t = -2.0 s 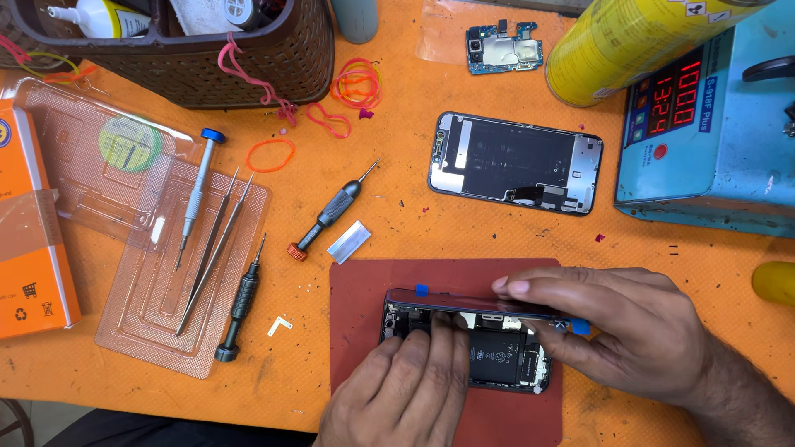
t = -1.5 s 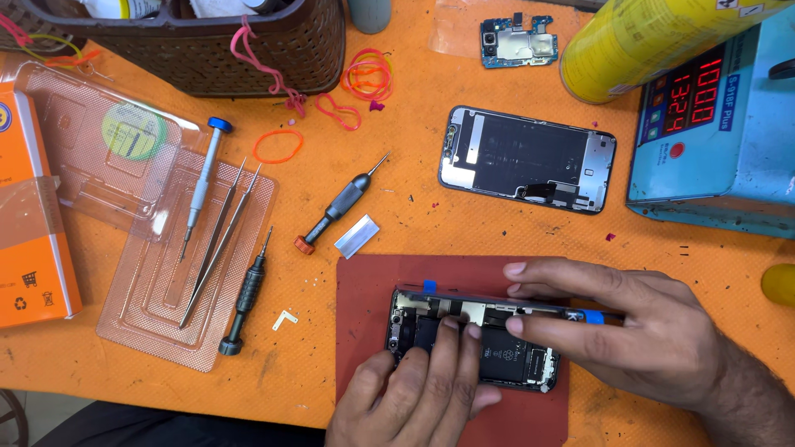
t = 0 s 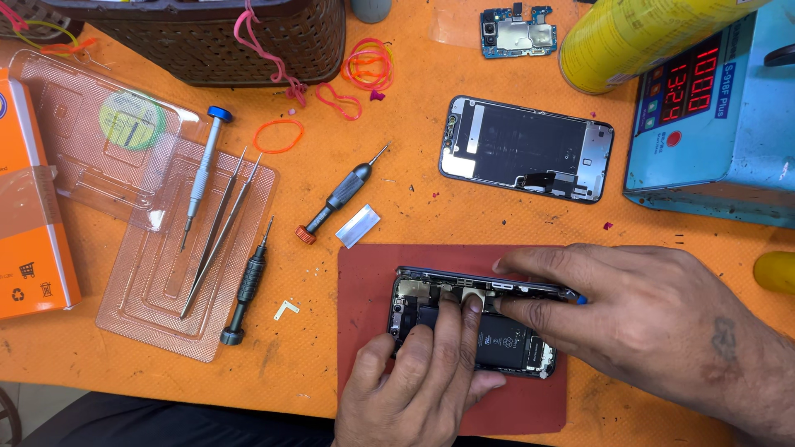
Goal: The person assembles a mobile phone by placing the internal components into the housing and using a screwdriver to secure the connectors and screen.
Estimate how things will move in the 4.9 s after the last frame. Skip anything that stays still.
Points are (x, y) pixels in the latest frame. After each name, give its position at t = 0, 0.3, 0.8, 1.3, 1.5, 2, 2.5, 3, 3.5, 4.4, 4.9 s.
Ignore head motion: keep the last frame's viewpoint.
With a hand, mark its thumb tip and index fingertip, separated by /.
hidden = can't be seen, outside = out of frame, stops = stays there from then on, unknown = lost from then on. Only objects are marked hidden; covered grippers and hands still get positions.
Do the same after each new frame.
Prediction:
left hand: (502, 369)/(464, 301) (501, 370)/(463, 302) (501, 368)/(466, 303) (500, 364)/(465, 305) (489, 359)/(462, 322) (451, 345)/(460, 302) (458, 347)/(462, 305) (456, 342)/(462, 305) (459, 336)/(462, 303) (459, 339)/(461, 303) (373, 356)/(373, 334)
right hand: (548, 337)/(514, 302) (569, 335)/(522, 306) (549, 346)/(517, 301) (541, 345)/(512, 306) stops

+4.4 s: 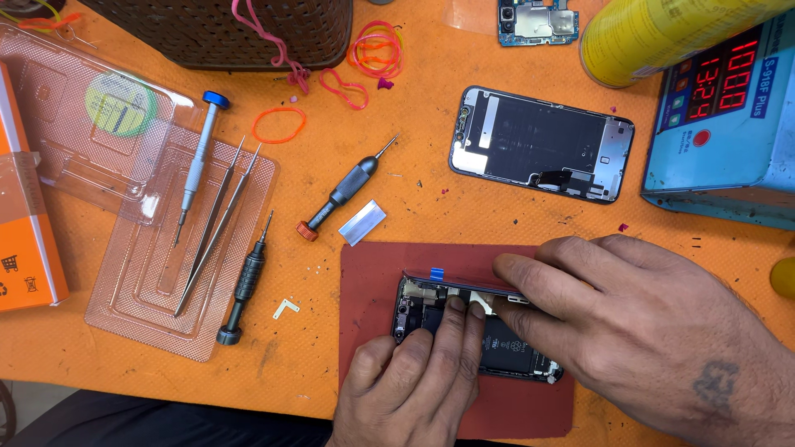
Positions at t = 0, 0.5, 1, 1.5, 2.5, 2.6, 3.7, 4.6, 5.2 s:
silver screwdriver with blue cap: (196, 165) (196, 165) (196, 165) (196, 165) (205, 165) (205, 167) (335, 375) (226, 300) (229, 298)
left hand: (468, 344)/(471, 307) (378, 360)/(381, 339) (216, 327)/(193, 318) (242, 353)/(206, 337) (199, 190)/(171, 158) (206, 188)/(166, 145) (360, 372)/(269, 406) (271, 303)/(117, 324) (274, 305)/(126, 321)
right hand: (556, 347)/(521, 306) (557, 347)/(517, 305) (565, 350)/(508, 306) stops

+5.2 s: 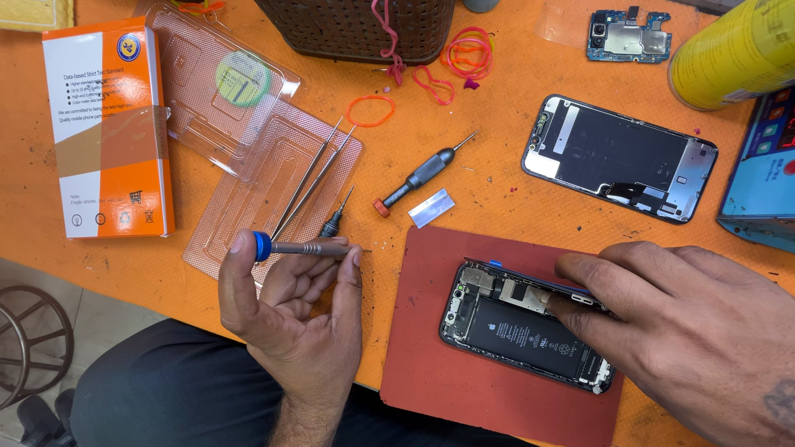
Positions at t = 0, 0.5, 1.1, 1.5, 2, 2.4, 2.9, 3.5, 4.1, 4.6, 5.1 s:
silver screwdriver with blue cap: (309, 248) (309, 247) (313, 249) (313, 245) (303, 255) (425, 322) (524, 305) (526, 306) (525, 304) (559, 296) (541, 294)
left hand: (349, 257)/(249, 236) (349, 255)/(250, 237) (351, 255)/(250, 238) (350, 253)/(253, 234) (348, 259)/(239, 252) (451, 312)/(422, 296) (527, 304)/(544, 296) (530, 304)/(549, 294) (529, 304)/(548, 292) (559, 321)/(587, 310) (550, 300)/(578, 287)
right hand: (615, 347)/(561, 297) (613, 346)/(561, 297) (612, 340)/(554, 293) (614, 341)/(553, 293) (613, 345)/(556, 294) (620, 345)/(571, 297) (619, 346)/(586, 309) (610, 351)/(591, 317) (609, 349)/(588, 316) (612, 351)/(592, 316) (612, 347)/(591, 304)

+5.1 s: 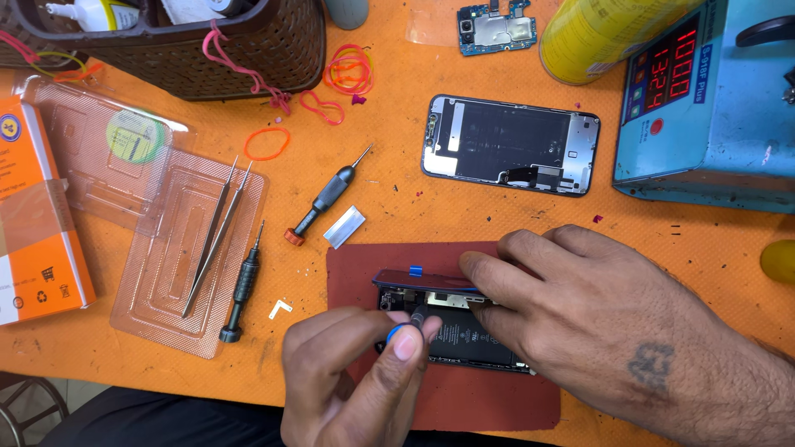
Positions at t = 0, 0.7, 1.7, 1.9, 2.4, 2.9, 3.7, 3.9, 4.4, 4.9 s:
phone screen panel with blue tabs: (457, 284) (445, 296) (436, 292) (435, 292) (438, 292) (465, 288) (469, 273) stops
silver screwdriver with blue cap: (411, 324) (410, 327) (409, 301) (411, 301) (413, 295) (353, 338) (223, 288) stops
left hand: (437, 321)/(425, 318) (413, 331)/(407, 311) (409, 283)/(405, 274) (408, 284)/(405, 274) (411, 283)/(407, 269) (388, 321)/(329, 334) (275, 287)/(142, 292) (277, 285)/(146, 289) (279, 286)/(138, 294) (279, 284)/(135, 293)
right hand: (522, 348)/(500, 308) (505, 348)/(493, 325) (474, 338)/(480, 324) (471, 340)/(480, 326) (483, 341)/(485, 329) (532, 350)/(494, 317) (550, 328)/(501, 290) (550, 327)/(501, 290) (546, 327)/(501, 289) (549, 324)/(508, 288)

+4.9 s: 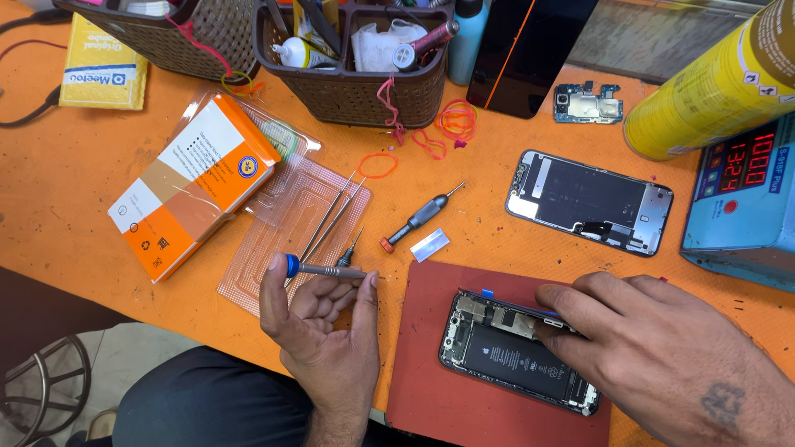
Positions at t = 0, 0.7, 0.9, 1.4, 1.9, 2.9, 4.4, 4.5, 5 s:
phone screen panel with blue tabs: (524, 309) (526, 307) (530, 305) (537, 307) (536, 303) (533, 302) (488, 272) (484, 274) (515, 314)
silver screwdriver with blue cap: (333, 271) (333, 272) (341, 296) (520, 323) (524, 322) (569, 346) hidden hidden (559, 380)
left hand: (370, 283)/(281, 260) (372, 282)/(278, 264) (390, 298)/(289, 296) (530, 335)/(499, 317) (533, 333)/(504, 315) (571, 371)/(597, 364) unknown
right hand: (599, 371)/(561, 331) (598, 369)/(557, 333) (599, 366)/(562, 333) (586, 364)/(563, 330) (587, 367)/(565, 330) (587, 366)/(578, 344) (525, 304)/(523, 288) (528, 313)/(532, 300) (571, 373)/(567, 353)

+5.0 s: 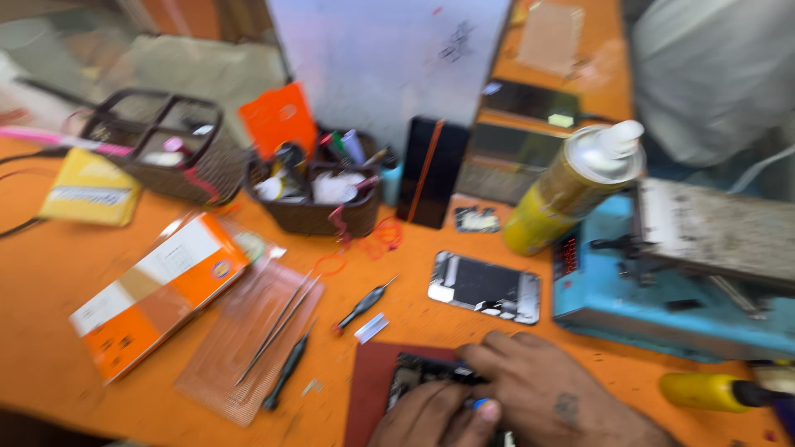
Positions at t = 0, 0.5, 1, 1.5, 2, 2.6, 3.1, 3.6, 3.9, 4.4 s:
phone screen panel with blue tabs: (450, 366) (466, 352) (464, 353) (464, 356) (460, 358) (461, 361) (458, 357) stops
silver screwdriver with blue cap: (477, 404) (344, 372) (305, 340) (305, 338) (322, 355) (334, 352) (337, 367) (401, 379) (407, 380) (410, 378)
left hand: (481, 403)/(491, 398) (373, 373)/(331, 361) (329, 350)/(264, 328) (331, 347)/(264, 327) (354, 366)/(279, 336) (365, 362)/(296, 332) (378, 379)/(291, 353) (440, 395)/(353, 360) (443, 395)/(358, 359) (443, 396)/(363, 358)
right hand: (495, 411)/(491, 394) (512, 397)/(479, 372) (513, 395)/(477, 372) (512, 399)/(479, 375) (511, 402)/(478, 374) (513, 403)/(488, 379) (483, 414)/(484, 385) (482, 416)/(476, 388) (482, 416)/(470, 389) (481, 415)/(467, 390)

